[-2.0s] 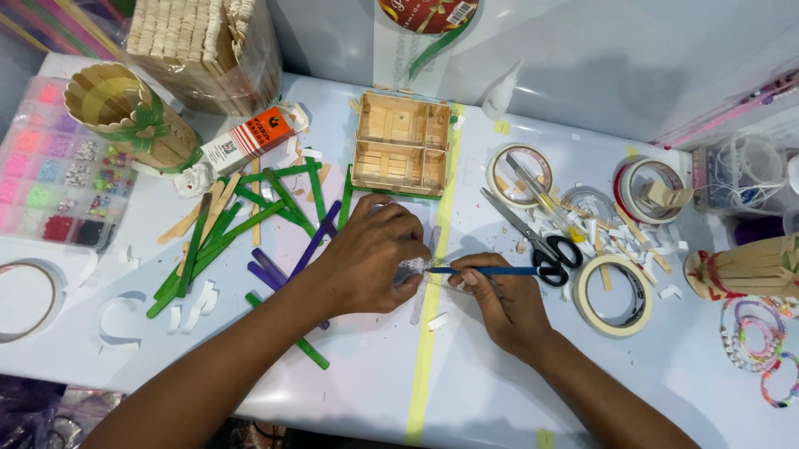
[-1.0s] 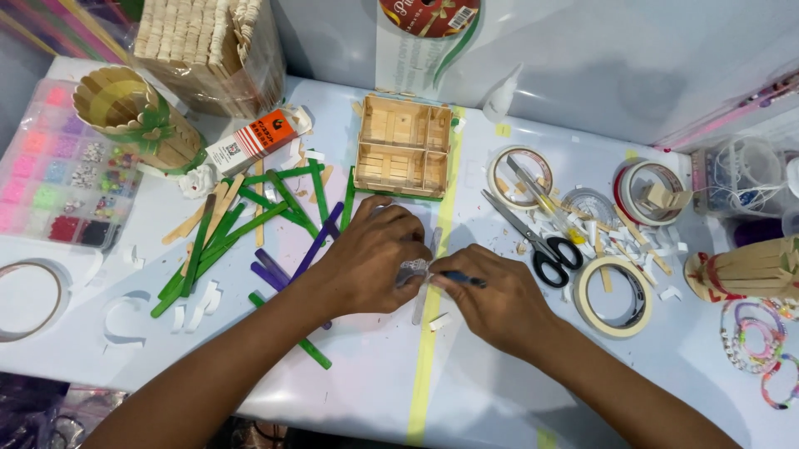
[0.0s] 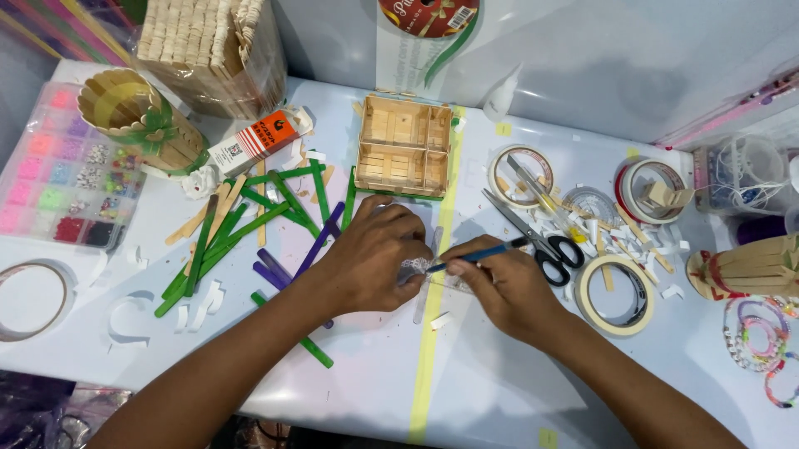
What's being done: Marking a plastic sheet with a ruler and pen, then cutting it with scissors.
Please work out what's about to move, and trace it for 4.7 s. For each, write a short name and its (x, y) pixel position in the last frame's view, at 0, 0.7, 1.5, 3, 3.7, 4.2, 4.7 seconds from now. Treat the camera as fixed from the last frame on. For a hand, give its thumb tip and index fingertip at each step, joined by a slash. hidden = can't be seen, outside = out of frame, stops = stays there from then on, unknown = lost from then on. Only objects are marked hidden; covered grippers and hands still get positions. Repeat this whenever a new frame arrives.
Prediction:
blue pencil: (477, 256) (490, 280) (490, 289) (486, 280) (479, 284) (479, 284) (544, 268)
left hand: (419, 276)/(425, 260) (416, 307)/(442, 234) (423, 307)/(437, 243) (415, 282)/(425, 266) (423, 296)/(428, 260) (421, 283)/(430, 262) (417, 284)/(429, 262)
right hand: (454, 260)/(441, 256) (467, 289)/(469, 267) (466, 299)/(469, 273) (459, 300)/(463, 264) (459, 297)/(456, 270) (459, 298)/(457, 269) (512, 251)/(489, 237)

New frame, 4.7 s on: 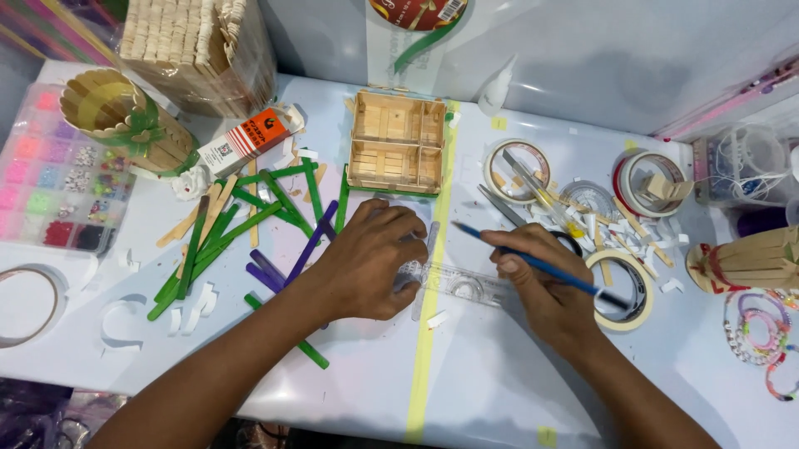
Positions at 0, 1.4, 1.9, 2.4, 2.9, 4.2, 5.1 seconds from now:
blue pencil: (539, 266) (476, 256) (445, 292) (464, 243) (455, 279) (486, 282) (490, 272)
clear plastic ruler: (459, 284) (454, 286) (418, 274) (455, 287) (419, 275) (454, 279) (456, 276)
left hand: (412, 283)/(424, 260) (415, 283)/(427, 258) (417, 287)/(424, 259) (413, 284)/(425, 258) (413, 285)/(423, 261) (416, 311)/(431, 255) (414, 303)/(448, 216)
right hand: (507, 249)/(483, 235) (444, 267)/(444, 278) (419, 289)/(429, 284) (437, 253)/(436, 266) (428, 282)/(428, 281) (460, 295)/(455, 272) (463, 290)/(462, 264)

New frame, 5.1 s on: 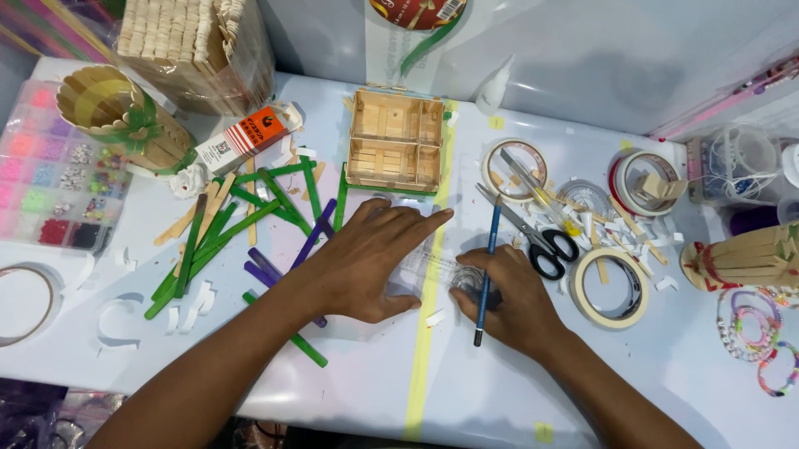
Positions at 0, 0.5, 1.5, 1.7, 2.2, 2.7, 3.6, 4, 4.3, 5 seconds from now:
blue pencil: (488, 271) (483, 271) (481, 271) (481, 271) (481, 271) (481, 271) (523, 272) (551, 255) (502, 270) (489, 273)
left hand: (412, 301)/(447, 214) (415, 296)/(440, 231) (417, 284)/(425, 254) (417, 284)/(425, 255) (415, 274)/(420, 258) stops
right hand: (461, 289)/(460, 262) (455, 288)/(454, 262) (454, 288)/(451, 265) (454, 289)/(451, 266) (455, 287)/(451, 268) (455, 287)/(452, 266) (500, 257)/(475, 234) (499, 257)/(483, 249) (465, 269)/(454, 264) (452, 270)/(441, 266)

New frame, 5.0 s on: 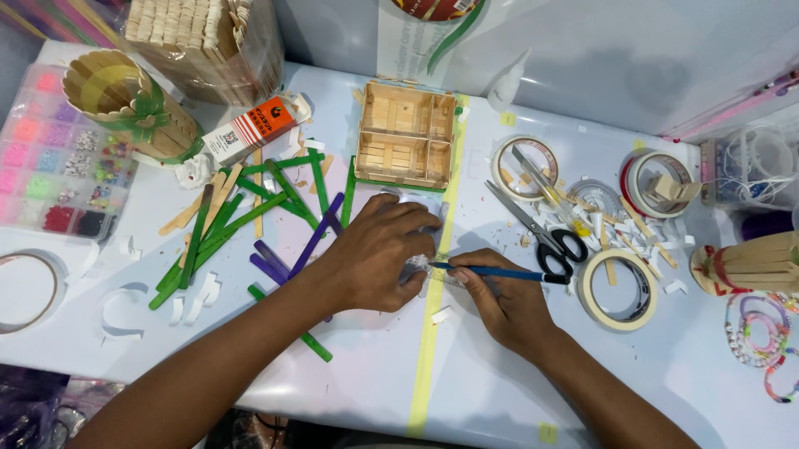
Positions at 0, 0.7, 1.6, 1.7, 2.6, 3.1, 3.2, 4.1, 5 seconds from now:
blue pencil: (498, 272) (463, 235) (477, 255) (479, 240) (479, 251) (448, 272) (453, 283) (489, 296) (487, 307)
clear plastic ruler: (457, 274) (448, 275) (455, 277) (457, 278) (455, 278) (418, 265) (417, 265) (455, 275) (455, 281)
left hand: (420, 272)/(431, 259) (421, 272)/(432, 257) (419, 274)/(430, 258) (419, 273)/(430, 258) (421, 273)/(430, 258) (423, 275)/(428, 259) (422, 275)/(429, 260) (424, 297)/(434, 254) (426, 297)/(435, 243)
right hand: (461, 267)/(449, 264) (441, 250)/(439, 250) (451, 265)/(444, 265) (449, 256)/(440, 260) (452, 266)/(441, 264) (423, 277)/(428, 269) (425, 281)/(427, 274) (462, 290)/(464, 267) (459, 297)/(460, 275)

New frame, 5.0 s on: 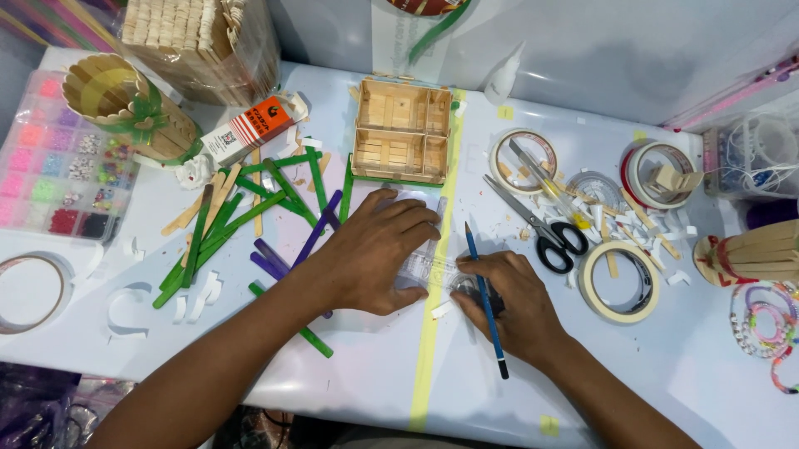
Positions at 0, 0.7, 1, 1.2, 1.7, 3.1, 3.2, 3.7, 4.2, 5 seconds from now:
blue pencil: (486, 301) (485, 301) (486, 300) (486, 300) (486, 300) (486, 299) (486, 299) (485, 299) (485, 299) (540, 254)
left hand: (424, 292)/(433, 238) (420, 286)/(434, 246) (419, 286)/(429, 251) (419, 286)/(428, 253) (418, 282)/(429, 255) (416, 279)/(429, 258) stops
right hand: (458, 291)/(459, 269) (459, 291)/(457, 268) (460, 292)/(457, 269) (459, 292)/(458, 269) (460, 290)/(458, 269) (460, 287)/(457, 267) (460, 288)/(457, 268) (460, 289)/(457, 269) (461, 289)/(456, 269) (492, 261)/(471, 254)

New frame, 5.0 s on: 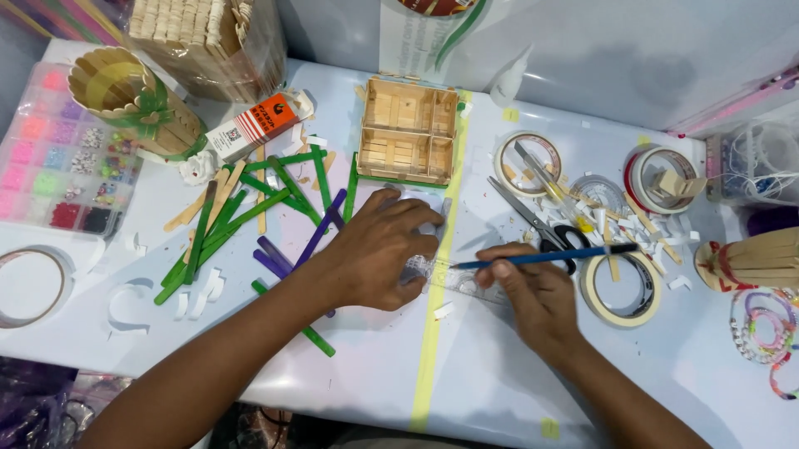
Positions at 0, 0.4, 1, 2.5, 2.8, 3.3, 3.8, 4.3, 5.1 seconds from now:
blue pencil: (544, 257) (510, 264) (495, 272) (475, 240) (450, 248) (480, 253) (447, 272) (508, 295) (488, 318)
clear plastic ruler: (464, 279) (459, 280) (457, 279) (456, 281) (419, 266) (454, 280) (419, 267) (458, 277) (456, 286)
left hand: (421, 277)/(430, 262) (419, 278)/(429, 263) (419, 279)/(427, 263) (420, 279)/(432, 261) (423, 281)/(430, 260) (420, 280)/(428, 261) (420, 281)/(428, 264) (420, 286)/(429, 261) (419, 291)/(443, 237)
right hand: (496, 263)/(475, 256) (469, 267)/(453, 267) (459, 271)/(445, 269) (449, 264)/(441, 265) (431, 265)/(432, 267) (450, 267)/(443, 274) (427, 277)/(429, 276) (479, 287)/(475, 263) (470, 304)/(466, 279)

